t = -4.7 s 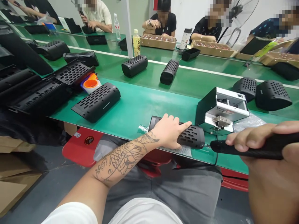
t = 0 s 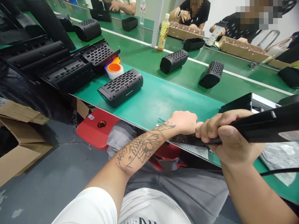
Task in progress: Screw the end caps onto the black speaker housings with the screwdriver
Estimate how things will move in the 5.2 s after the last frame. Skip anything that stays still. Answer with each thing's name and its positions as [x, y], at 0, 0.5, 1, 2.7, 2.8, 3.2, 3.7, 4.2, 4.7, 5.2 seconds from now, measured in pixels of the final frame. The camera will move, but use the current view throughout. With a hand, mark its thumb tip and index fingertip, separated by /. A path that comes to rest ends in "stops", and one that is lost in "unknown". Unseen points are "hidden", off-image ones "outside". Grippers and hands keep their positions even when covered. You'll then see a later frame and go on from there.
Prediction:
black electric screwdriver: [257, 129] [253, 132] hidden hidden hidden outside outside outside outside [297, 163]
black perforated speaker housing: [192, 136] [190, 136] [216, 136] [230, 70] stops
black perforated speaker housing: [211, 74] [211, 74] [211, 74] [218, 108] [219, 123] [213, 134] [209, 134] [209, 134] [214, 134] [209, 135]
left hand: [196, 134]/[191, 131] [201, 131]/[194, 130] [186, 137]/[190, 123] [180, 124]/[178, 101] [173, 136]/[174, 111] [169, 143]/[176, 119] [170, 144]/[176, 119] [170, 144]/[177, 119] [174, 146]/[180, 120] [177, 149]/[181, 120]
right hand: [221, 129]/[223, 127] [213, 137]/[216, 132] unknown

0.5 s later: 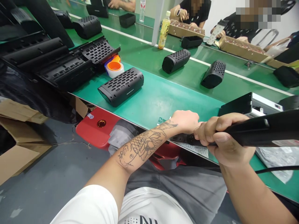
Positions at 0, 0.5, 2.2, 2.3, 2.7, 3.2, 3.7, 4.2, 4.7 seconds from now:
black electric screwdriver: [257, 132] hidden hidden hidden outside outside outside outside [297, 161]
black perforated speaker housing: [192, 136] [219, 135] [232, 70] stops
black perforated speaker housing: [213, 74] [213, 74] [219, 108] [220, 122] [214, 134] [211, 133] [211, 133] [216, 133] [211, 134]
left hand: [201, 130]/[194, 129] [187, 136]/[191, 123] [181, 123]/[178, 100] [173, 135]/[175, 110] [169, 142]/[177, 118] [171, 143]/[177, 118] [170, 143]/[177, 118] [174, 145]/[181, 119] [177, 148]/[182, 119]

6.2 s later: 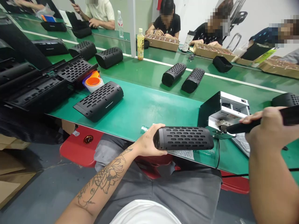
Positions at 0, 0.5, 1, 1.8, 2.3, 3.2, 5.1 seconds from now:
black electric screwdriver: [266, 122] [268, 124] [243, 162] [204, 143] [211, 142] [296, 149] [269, 121]
black perforated speaker housing: [184, 138] [183, 138] [183, 139] [177, 139] [174, 137] [177, 135] [182, 137]
left hand: [166, 154]/[165, 126] [166, 155]/[165, 126] [167, 155]/[165, 126] [168, 156]/[167, 127] [168, 154]/[161, 128] [185, 153]/[189, 127] [190, 129]/[179, 115]
right hand: [259, 111]/[262, 116] [266, 112]/[269, 119] [280, 170]/[260, 147] [175, 152]/[181, 144] [180, 155]/[182, 143] outside [261, 107]/[262, 114]

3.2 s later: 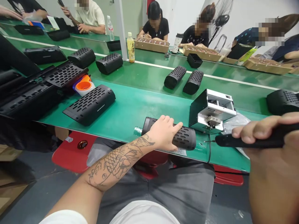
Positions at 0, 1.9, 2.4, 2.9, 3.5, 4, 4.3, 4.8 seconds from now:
black electric screwdriver: [264, 137] [247, 114] [214, 138] [199, 136] [208, 135] [240, 117] [225, 121] [169, 138]
left hand: [177, 150]/[180, 125] [179, 127]/[170, 114] [174, 125]/[165, 122] [175, 125]/[166, 122] [174, 124]/[166, 122] [176, 124]/[168, 124] [176, 124]/[169, 124] [174, 128]/[170, 129]
right hand: [298, 134]/[277, 122] [239, 101]/[241, 108] [242, 145]/[220, 130] [192, 140]/[193, 133] [214, 146]/[201, 132] [241, 102]/[245, 110] unknown

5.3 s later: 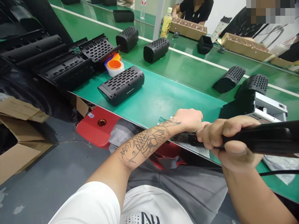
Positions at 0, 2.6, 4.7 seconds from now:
black electric screwdriver: [252, 138] hidden outside
black perforated speaker housing: [192, 135] [230, 71] [230, 71]
black perforated speaker housing: [229, 79] [208, 137] [207, 133]
left hand: [201, 128]/[197, 128] [166, 142]/[177, 117] [179, 145]/[184, 116]

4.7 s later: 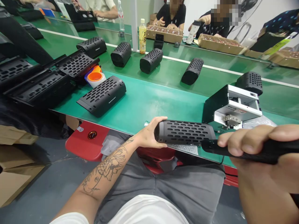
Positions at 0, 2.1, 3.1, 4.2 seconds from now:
black electric screwdriver: [257, 150] hidden [208, 137] outside
black perforated speaker housing: [185, 133] [186, 132] [178, 133] [180, 129]
left hand: [166, 148]/[168, 118] [170, 147]/[170, 119] [171, 148]/[172, 120] [186, 143]/[192, 119]

